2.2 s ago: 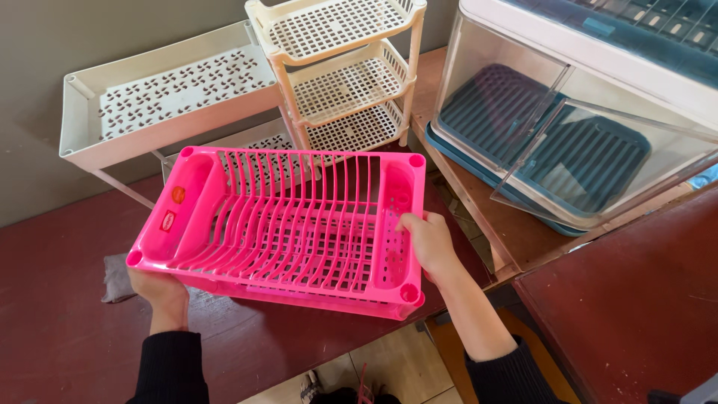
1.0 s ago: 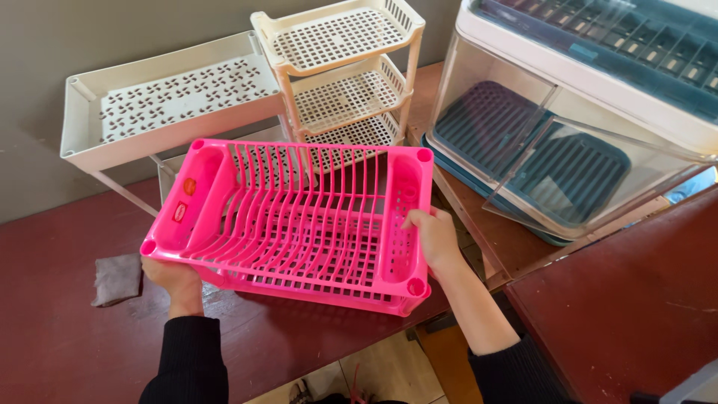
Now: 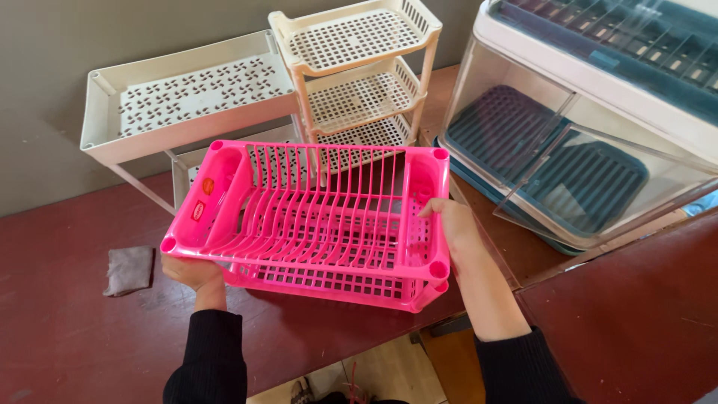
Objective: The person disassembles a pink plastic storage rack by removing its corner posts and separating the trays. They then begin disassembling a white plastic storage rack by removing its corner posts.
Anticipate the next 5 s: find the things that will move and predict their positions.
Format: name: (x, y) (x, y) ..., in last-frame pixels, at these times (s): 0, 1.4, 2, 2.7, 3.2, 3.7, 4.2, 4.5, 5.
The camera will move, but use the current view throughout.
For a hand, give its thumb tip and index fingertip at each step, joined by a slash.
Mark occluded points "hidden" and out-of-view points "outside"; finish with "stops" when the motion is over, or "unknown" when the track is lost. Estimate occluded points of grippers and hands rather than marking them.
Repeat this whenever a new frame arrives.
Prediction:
pink lattice basket tray: (328, 254) (321, 246) (316, 239) (316, 239) (317, 242) (318, 244) (318, 241) (314, 238) (308, 231)
pink plastic post: hidden (188, 259) (185, 262) (181, 263) (178, 277) stops
left hand: (180, 237)/(182, 233) (170, 242)/(197, 238) (186, 250)/(206, 245) (186, 249)/(207, 254) (227, 173)/(241, 168) (248, 183)/(250, 179) (246, 179)/(253, 180) (246, 182)/(251, 181) (230, 189)/(224, 165)
right hand: (426, 211)/(418, 210) (303, 262)/(295, 249) (316, 259)/(302, 248) (315, 264)/(308, 248) (317, 260)/(302, 238) (317, 264)/(302, 245) (321, 266)/(305, 255) (328, 261)/(311, 245) (331, 261)/(315, 245)

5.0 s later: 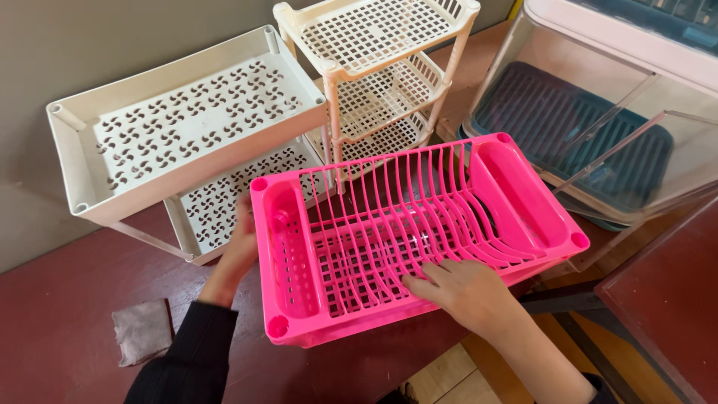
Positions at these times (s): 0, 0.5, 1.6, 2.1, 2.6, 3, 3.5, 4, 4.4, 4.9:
pink slotted dish tray: (406, 230) (409, 229) (381, 228) (371, 236) (371, 233) (365, 228) (364, 224) (360, 221) (358, 223) (348, 225)
pink lattice basket tray: (387, 260) (390, 268) (388, 268) (384, 280) (383, 274) (377, 277) (375, 277) stops
left hand: (278, 222)/(262, 195) (278, 265)/(281, 225) (248, 268)/(249, 242) (234, 284)/(238, 268) (235, 277)/(242, 264) (223, 268)/(230, 257) (222, 259)/(230, 249) (220, 252)/(233, 241) (218, 253)/(230, 241) (210, 262)/(217, 251)
right hand: (432, 294)/(410, 279) (431, 291)/(402, 271) (514, 263)/(523, 249) (501, 255)/(503, 247) (498, 262)/(500, 265) (492, 272)/(496, 270) (496, 265)/(495, 269) (486, 275)/(485, 270) (498, 267)/(501, 266) (485, 295)/(489, 252)

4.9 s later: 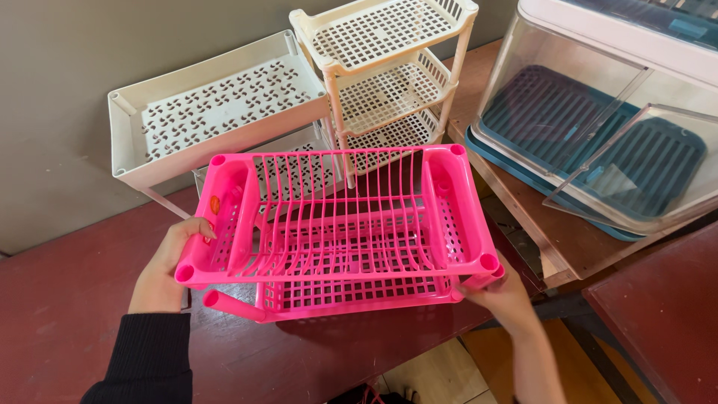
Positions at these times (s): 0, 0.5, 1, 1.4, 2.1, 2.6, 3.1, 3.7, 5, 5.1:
pink slotted dish tray: (338, 213) (343, 228) (338, 237) (333, 244) (322, 250) (259, 242) (185, 242) (96, 286) (73, 286) (67, 288)
left hand: (208, 233)/(216, 225) (205, 243)/(218, 228) (193, 249)/(210, 221) (185, 251)/(202, 219) (170, 253)/(181, 225) (118, 276)/(133, 248) (45, 331)/(64, 308) outside (117, 327)/(130, 307) (124, 343)/(134, 308)
right hand: (461, 291)/(471, 250) (460, 195)/(469, 171) (439, 175)/(432, 176) (430, 183)/(429, 187) (429, 197)/(439, 205) (442, 194)/(460, 196) (440, 179)/(468, 131) (219, 258)/(226, 244) (187, 295)/(190, 282) (186, 295)/(191, 288)

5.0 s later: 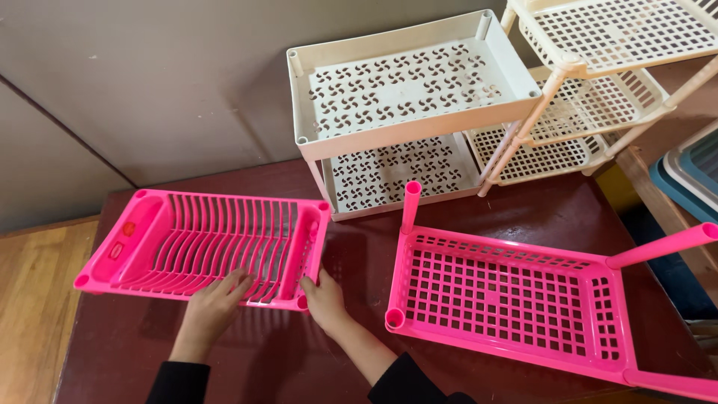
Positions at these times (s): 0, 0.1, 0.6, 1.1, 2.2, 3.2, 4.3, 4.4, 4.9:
pink slotted dish tray: (211, 247) (203, 247) (204, 221) (202, 211) (208, 204) stops
pink lattice basket tray: (499, 299) (499, 299) (499, 299) (499, 299) (489, 294) stops
pink plastic post: (395, 320) (395, 320) (395, 320) (395, 320) (382, 319) (379, 312) stops
left hand: (233, 292)/(249, 276) (237, 309)/(253, 278) (244, 263)/(254, 249) (245, 239)/(251, 223) (396, 329)/(393, 324) (382, 295)/(385, 314) (382, 302)/(381, 316) (378, 298)/(380, 315) (383, 306)/(381, 317)
right hand: (302, 277)/(303, 262) (299, 275)/(300, 267) (311, 230)/(322, 220) (296, 279)/(299, 269) (451, 309)/(469, 281) (459, 318)/(468, 287) (462, 321)/(474, 282) stops

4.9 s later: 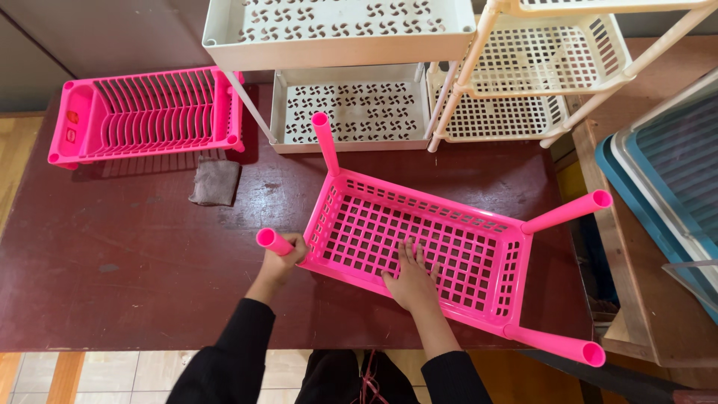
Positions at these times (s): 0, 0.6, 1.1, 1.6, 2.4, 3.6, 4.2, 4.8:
pink plastic post: (280, 245) (281, 252) (286, 245) (282, 236) (174, 156) (193, 116) stops
left hand: (305, 246)/(299, 256) (296, 235)/(301, 251) (309, 239)/(302, 254) (308, 241)/(290, 248) (173, 141)/(181, 148) (328, 192)/(301, 139) (337, 145)/(338, 142) (344, 147)/(333, 157)

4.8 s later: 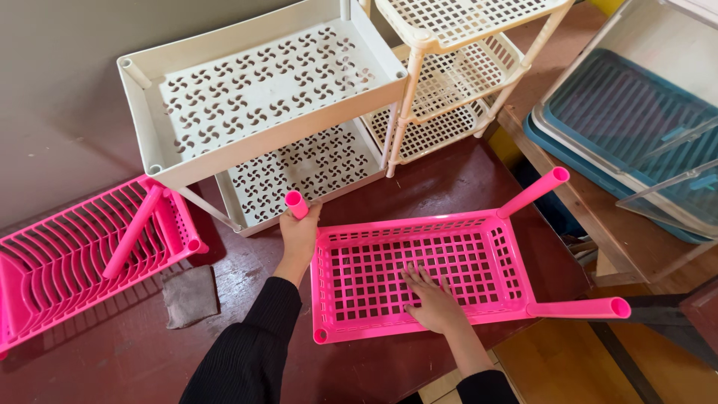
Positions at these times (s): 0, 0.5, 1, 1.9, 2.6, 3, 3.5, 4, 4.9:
pink lattice basket tray: (415, 275) (417, 274) (422, 274) (427, 279) (430, 275) stops
pink plastic post: (300, 210) (302, 209) (302, 212) (298, 226) (304, 230) (303, 238) (301, 233) (307, 228) (315, 230)
left hand: (317, 203)/(311, 216) (321, 207)/(320, 214) (313, 203)/(315, 215) (316, 214)/(317, 224) (315, 213)/(319, 232) (300, 221)/(309, 227) (314, 219)/(316, 230) (320, 216)/(322, 233) (324, 218)/(328, 234)
right hand: (405, 309)/(404, 271) (403, 316)/(405, 271) (404, 317)/(407, 271) (404, 294)/(389, 263) (393, 309)/(377, 261) stops

